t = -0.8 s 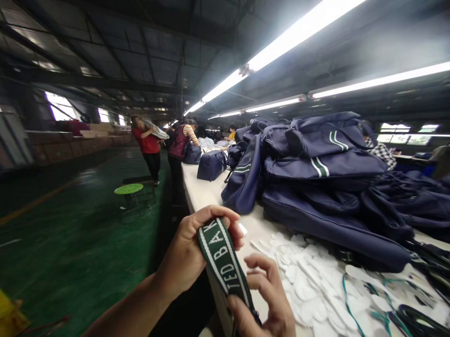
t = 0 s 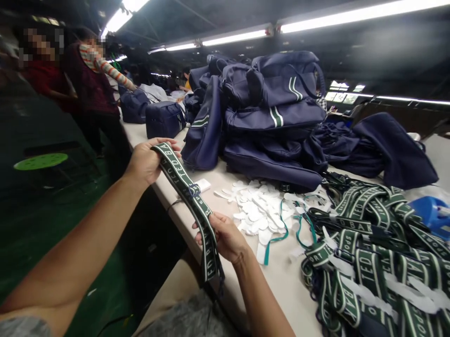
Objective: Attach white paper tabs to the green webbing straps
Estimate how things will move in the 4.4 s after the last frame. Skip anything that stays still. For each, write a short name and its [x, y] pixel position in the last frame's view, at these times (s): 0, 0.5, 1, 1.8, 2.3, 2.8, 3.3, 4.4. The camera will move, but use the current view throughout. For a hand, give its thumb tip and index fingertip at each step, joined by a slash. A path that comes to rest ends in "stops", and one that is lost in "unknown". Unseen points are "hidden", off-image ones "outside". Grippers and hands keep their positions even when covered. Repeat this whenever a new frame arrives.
green lettered webbing strap: [190, 195] [199, 202] [196, 202] [199, 225] [195, 234] [194, 239] [210, 237] [200, 233]
left hand: [175, 150]/[178, 144] [174, 177]/[177, 173] [172, 189]/[174, 184] [195, 210]/[196, 207] [191, 211]/[188, 203] [184, 218]/[185, 207] [206, 238]/[205, 231] [207, 209]/[207, 202]
right hand: [209, 216]/[201, 222] [223, 211]/[218, 217] [216, 210]/[219, 221] [209, 222]/[207, 232] [207, 238]/[203, 245] [211, 242]/[206, 249] [228, 235]/[224, 240] [204, 248]/[202, 243]

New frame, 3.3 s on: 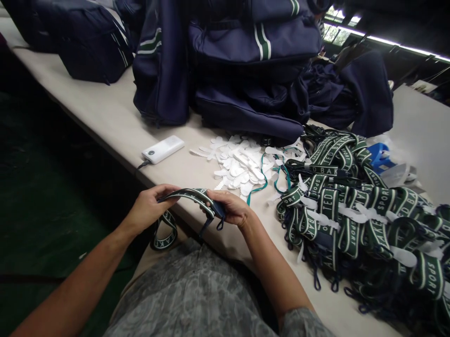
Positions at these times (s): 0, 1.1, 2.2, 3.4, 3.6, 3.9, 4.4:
green lettered webbing strap: [186, 197] [171, 195] [177, 172] [149, 156] [148, 159] stops
left hand: [182, 198]/[180, 191] [176, 168]/[176, 160] [184, 165]/[190, 165] unknown
right hand: [206, 192]/[202, 198] [178, 210]/[177, 204] unknown

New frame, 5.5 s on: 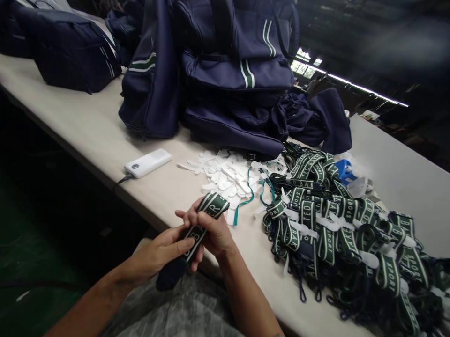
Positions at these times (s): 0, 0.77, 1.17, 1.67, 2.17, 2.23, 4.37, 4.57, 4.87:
green lettered webbing strap: [193, 237] [194, 219] [194, 217] [195, 215] [172, 213] [174, 218] hidden hidden [189, 227]
white paper tab: hidden hidden [234, 171] [231, 188] [214, 195] [216, 196] hidden hidden [188, 214]
right hand: [198, 217]/[194, 211] [217, 186]/[214, 183] [238, 174]/[239, 175] [227, 176]/[230, 180] [216, 194]/[215, 193] [222, 191]/[214, 195] unknown

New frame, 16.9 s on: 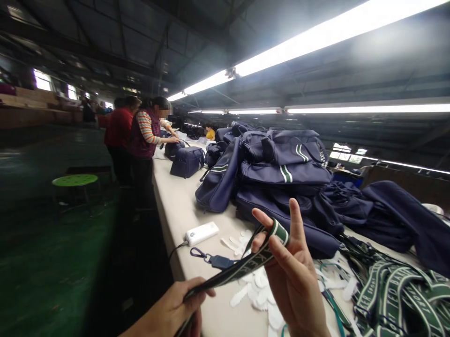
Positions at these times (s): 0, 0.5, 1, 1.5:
green lettered webbing strap: [243, 265] [206, 307] [124, 268] [162, 271]
left hand: [203, 279]/[208, 290] [183, 285]/[184, 285] [124, 210]/[125, 217] [178, 249]/[182, 252]
right hand: [273, 235]/[295, 204] [236, 267]/[263, 232] unknown

